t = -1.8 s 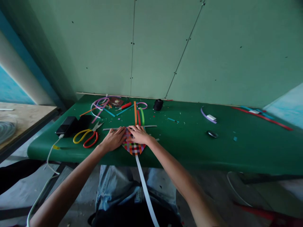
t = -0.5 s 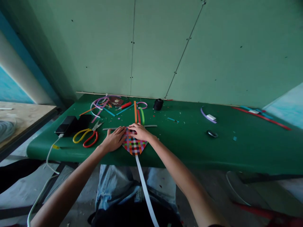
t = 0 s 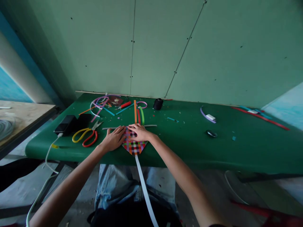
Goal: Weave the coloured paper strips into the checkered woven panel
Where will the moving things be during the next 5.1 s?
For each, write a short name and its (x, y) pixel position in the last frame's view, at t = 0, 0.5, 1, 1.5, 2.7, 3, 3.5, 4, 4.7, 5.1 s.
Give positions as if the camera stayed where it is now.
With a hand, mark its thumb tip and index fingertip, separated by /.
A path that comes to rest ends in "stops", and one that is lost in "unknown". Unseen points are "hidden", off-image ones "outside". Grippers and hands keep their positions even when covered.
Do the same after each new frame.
orange paper strip: (135, 112) (135, 112) (135, 112) (138, 115) (139, 141) (139, 144) (138, 142) (139, 143) (138, 138) (139, 141)
left hand: (125, 136)/(127, 128) (126, 135)/(127, 127) (134, 132)/(133, 126) (135, 134)/(134, 126) (134, 134)/(135, 125) (136, 132)/(140, 128) (137, 133)/(140, 122) (138, 140)/(138, 131) unknown
right hand: (128, 140)/(126, 128) (136, 134)/(132, 128) (139, 138)/(137, 133) (140, 126)/(137, 121) (137, 138)/(134, 137) (136, 140)/(135, 139) (141, 129)/(138, 127) (138, 130)/(135, 126) (137, 132)/(135, 129) (137, 132)/(135, 130)

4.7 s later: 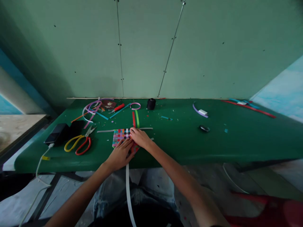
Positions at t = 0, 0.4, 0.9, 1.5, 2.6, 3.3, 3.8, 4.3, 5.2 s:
orange paper strip: (132, 140) (132, 143) (132, 144) (132, 146) (132, 144) (132, 145) (132, 143) (132, 146) (132, 143)

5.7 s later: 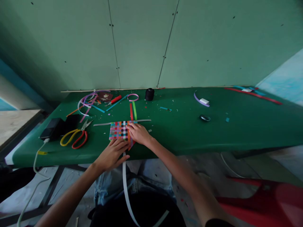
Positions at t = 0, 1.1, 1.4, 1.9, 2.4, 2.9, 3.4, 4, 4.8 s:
scissors with yellow and red handles: (78, 134) (78, 134) (78, 134) (78, 134) (78, 134) (80, 132) (82, 132) (103, 137) (118, 134)
orange paper strip: (129, 136) (129, 135) (128, 134) (127, 133) (125, 125) (126, 121) stops
left hand: (128, 156)/(132, 145) (130, 151)/(128, 151) (129, 153)/(127, 152) (123, 140)/(127, 136) (124, 129)/(124, 129) (86, 135)/(84, 133) (81, 137)/(77, 135) (108, 139)/(105, 138) (117, 134)/(116, 133)
right hand: (129, 131)/(126, 127) (130, 131)/(126, 127) (129, 131)/(126, 127) (127, 126)/(125, 123) (127, 127)/(122, 125) (125, 123)/(125, 124) (124, 126)/(123, 126) (126, 124)/(125, 126) (127, 124)/(126, 126)

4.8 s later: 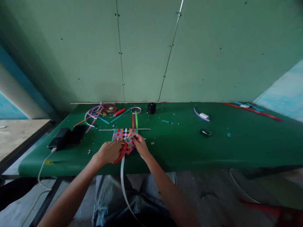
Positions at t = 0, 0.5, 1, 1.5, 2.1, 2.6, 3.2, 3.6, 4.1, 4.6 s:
scissors with yellow and red handles: (122, 146) (124, 146) (125, 146) (125, 146) (106, 142) (127, 144) (130, 143) (130, 143) (120, 141) (121, 143)
left hand: (121, 146)/(120, 145) (123, 145)/(121, 145) (122, 147)/(121, 145) (119, 148)/(121, 146) (106, 146)/(105, 146) (125, 145)/(122, 143) (125, 144)/(125, 141) (126, 143)/(125, 140) (118, 145)/(118, 141) (120, 147)/(119, 142)

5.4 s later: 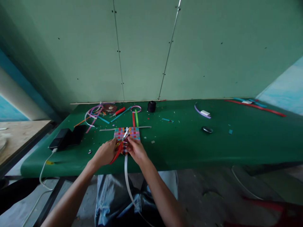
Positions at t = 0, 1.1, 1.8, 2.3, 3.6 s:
scissors with yellow and red handles: (120, 144) (120, 145) (113, 139) (92, 141) (87, 146)
orange paper strip: (130, 134) (131, 133) (131, 132) (128, 123) (128, 123)
left hand: (120, 147)/(118, 146) (118, 147)/(116, 147) (115, 143)/(112, 144) (95, 141)/(92, 142) (125, 149)/(127, 141)
right hand: (128, 137)/(127, 139) (125, 137)/(126, 137) (125, 136)/(128, 138) (134, 132)/(128, 136) (177, 173)/(170, 165)

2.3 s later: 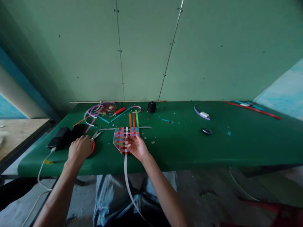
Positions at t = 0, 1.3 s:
scissors with yellow and red handles: (91, 141) (87, 145)
left hand: (95, 141)/(91, 141) (125, 149)/(127, 140)
right hand: (134, 132)/(129, 136) (177, 174)/(170, 165)

